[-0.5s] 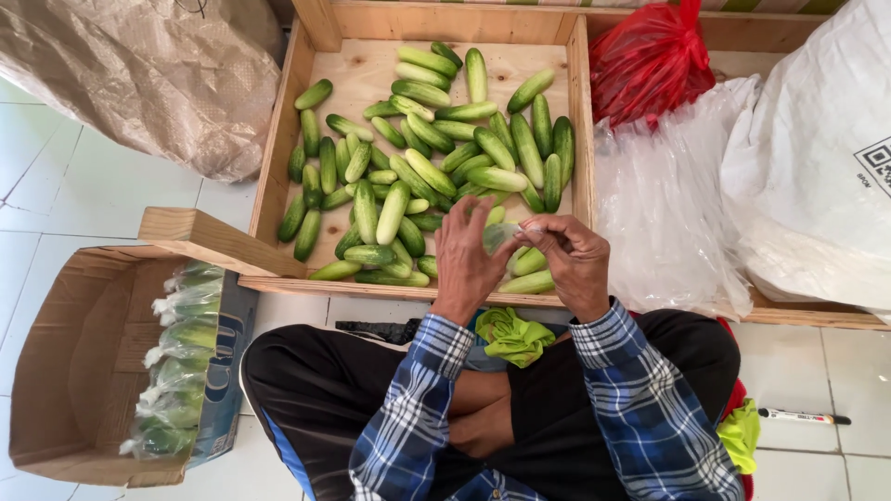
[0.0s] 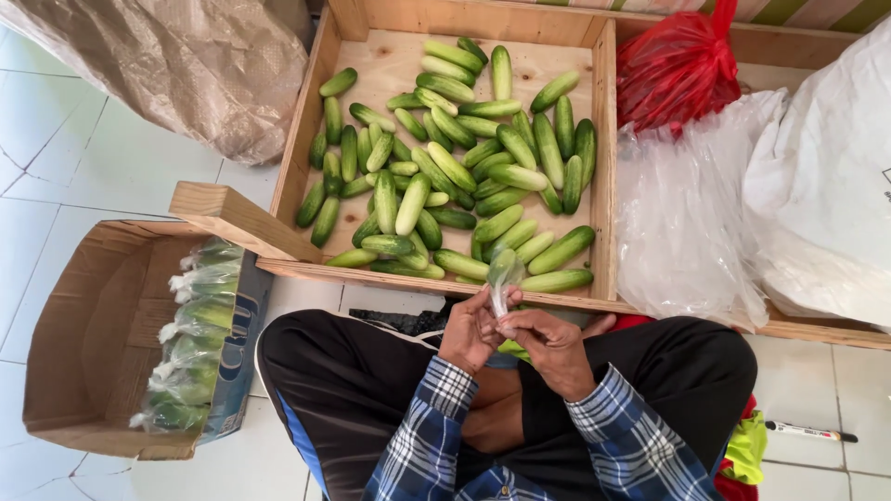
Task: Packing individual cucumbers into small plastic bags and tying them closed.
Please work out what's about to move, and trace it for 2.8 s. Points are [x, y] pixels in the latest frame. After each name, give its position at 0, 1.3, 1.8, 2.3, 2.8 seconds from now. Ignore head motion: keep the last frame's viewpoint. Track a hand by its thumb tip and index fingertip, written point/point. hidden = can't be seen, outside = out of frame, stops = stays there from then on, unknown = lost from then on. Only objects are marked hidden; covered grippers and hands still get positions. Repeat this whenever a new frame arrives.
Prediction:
cucumber in clear plastic bag: [504, 276] [485, 267] [501, 263] [497, 267] [496, 270]
left hand: [490, 285]/[516, 287] [478, 280]/[480, 272] [487, 255]/[494, 249] [487, 260]/[487, 254] [483, 265]/[485, 257]
right hand: [500, 330]/[502, 325] [501, 300]/[498, 300] [502, 246]/[498, 248] [494, 249]/[505, 240] [494, 258]/[486, 252]

